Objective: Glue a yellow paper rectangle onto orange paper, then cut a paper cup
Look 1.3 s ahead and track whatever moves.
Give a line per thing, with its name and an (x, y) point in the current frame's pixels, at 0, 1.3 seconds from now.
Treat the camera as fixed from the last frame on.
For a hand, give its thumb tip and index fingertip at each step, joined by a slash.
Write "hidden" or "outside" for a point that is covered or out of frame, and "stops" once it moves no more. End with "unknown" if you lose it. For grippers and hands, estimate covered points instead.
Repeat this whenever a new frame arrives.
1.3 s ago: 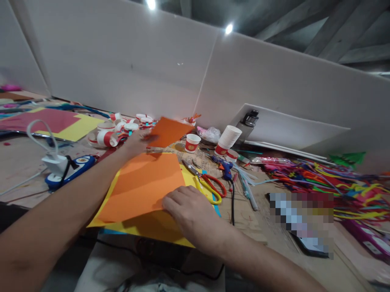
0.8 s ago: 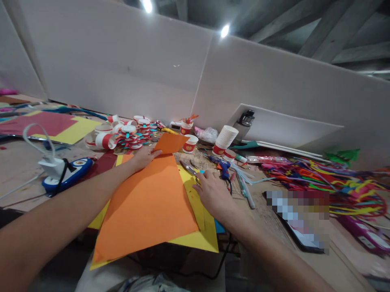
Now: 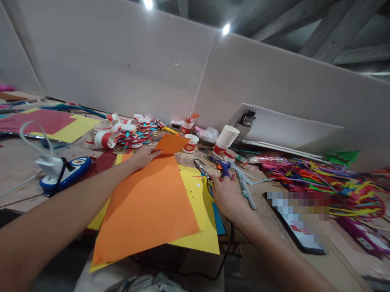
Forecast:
small orange paper rectangle: (171, 144) (160, 129)
large orange paper sheet: (148, 206) (142, 192)
yellow paper sheet: (99, 267) (110, 255)
yellow-handled scissors: (207, 180) (212, 189)
left hand: (163, 152)/(165, 152) (156, 136)/(157, 133)
right hand: (215, 186)/(213, 178) (144, 246)/(146, 220)

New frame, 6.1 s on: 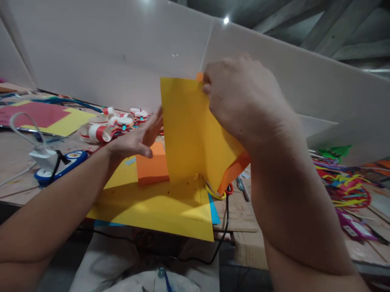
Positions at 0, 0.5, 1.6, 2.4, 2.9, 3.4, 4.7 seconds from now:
large orange paper sheet: (234, 170) (214, 214) hidden hidden hidden hidden (201, 196)
yellow paper sheet: (195, 136) (186, 146) (176, 121) (170, 117) (164, 158) (160, 181) (165, 177)
left hand: (168, 146)/(170, 107) (163, 131)/(166, 124) (155, 127)/(153, 118) (151, 117)/(154, 113) (152, 133)/(153, 131) (154, 144)/(153, 144) (158, 137)/(159, 133)
right hand: (210, 91)/(207, 92) (189, 72)/(176, 69) (195, 138)/(195, 133) (199, 136)/(194, 132) (183, 170)/(181, 166) (182, 173)/(181, 173) (193, 156)/(191, 158)

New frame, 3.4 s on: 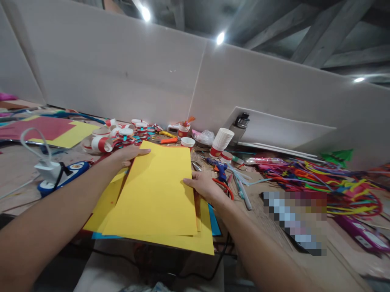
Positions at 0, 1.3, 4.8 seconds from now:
yellow paper sheet: (158, 190) (164, 186) (150, 193)
left hand: (154, 153)/(153, 153) (157, 146)/(158, 143) (149, 157)/(143, 158)
right hand: (180, 182)/(180, 181) (191, 164)/(189, 166) (169, 231)/(162, 199)

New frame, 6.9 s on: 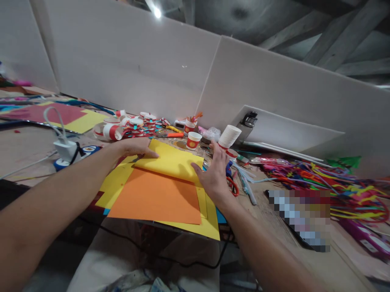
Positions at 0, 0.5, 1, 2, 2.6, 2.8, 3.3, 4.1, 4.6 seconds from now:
yellow paper sheet: (171, 162) (172, 167) (172, 168) (174, 167) (174, 158) (176, 152) (176, 137) (180, 142) (180, 143)
left hand: (159, 158)/(156, 156) (154, 166)/(159, 161) (152, 169)/(160, 164) (158, 165)/(152, 162) (162, 145)/(166, 138) (163, 138)/(163, 133) (162, 129)/(151, 109) (168, 135)/(166, 129) (168, 135)/(167, 132)
right hand: (192, 164)/(205, 144) (184, 150)/(185, 146) (177, 158)/(176, 148) (180, 144)/(178, 145) (186, 142)/(183, 142) (192, 135)/(190, 136) (196, 144)/(203, 134) (204, 143)/(202, 140) (207, 142)/(205, 144)

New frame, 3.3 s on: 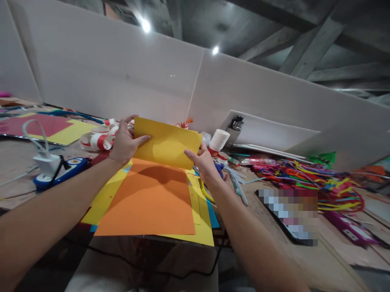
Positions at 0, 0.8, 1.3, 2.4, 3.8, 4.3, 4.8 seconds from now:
yellow paper sheet: (166, 144) (170, 148) (171, 149) (165, 161) (164, 161) (161, 169) (164, 173)
left hand: (151, 137)/(140, 118) (158, 143)/(156, 137) (158, 143)/(157, 139) (157, 155)/(154, 152) (154, 152)/(150, 153) (150, 161)/(147, 153) (156, 165)/(166, 165)
right hand: (186, 150)/(192, 140) (193, 148)/(192, 146) (196, 147)/(195, 150) (185, 159)/(192, 154) (185, 161)/(192, 150) (180, 171)/(189, 155) (180, 173)/(187, 156)

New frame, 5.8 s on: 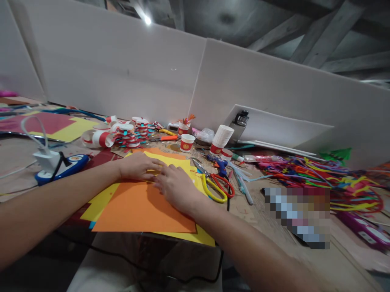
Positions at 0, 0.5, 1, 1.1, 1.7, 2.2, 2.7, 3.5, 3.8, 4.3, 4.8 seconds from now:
yellow paper sheet: (168, 165) (169, 167) (166, 170) (167, 170) (166, 167) (162, 170) (160, 169) (167, 170) stops
left hand: (157, 178)/(166, 174) (156, 181)/(167, 172) (156, 182)/(167, 171) (156, 182)/(166, 171) (156, 182)/(166, 171) (147, 180)/(160, 164) (134, 179)/(149, 158) (160, 171)/(168, 160) (164, 179)/(170, 166) (166, 184)/(171, 167) (166, 183)/(169, 165)
right hand: (156, 182)/(159, 181) (148, 199)/(160, 187) (162, 202)/(172, 193) (167, 202)/(176, 194) (155, 197)/(166, 187) (157, 200)/(164, 190) (158, 200)/(163, 190) (156, 201)/(162, 189) (167, 205)/(169, 190) (166, 198)/(174, 183) (174, 206)/(183, 196)

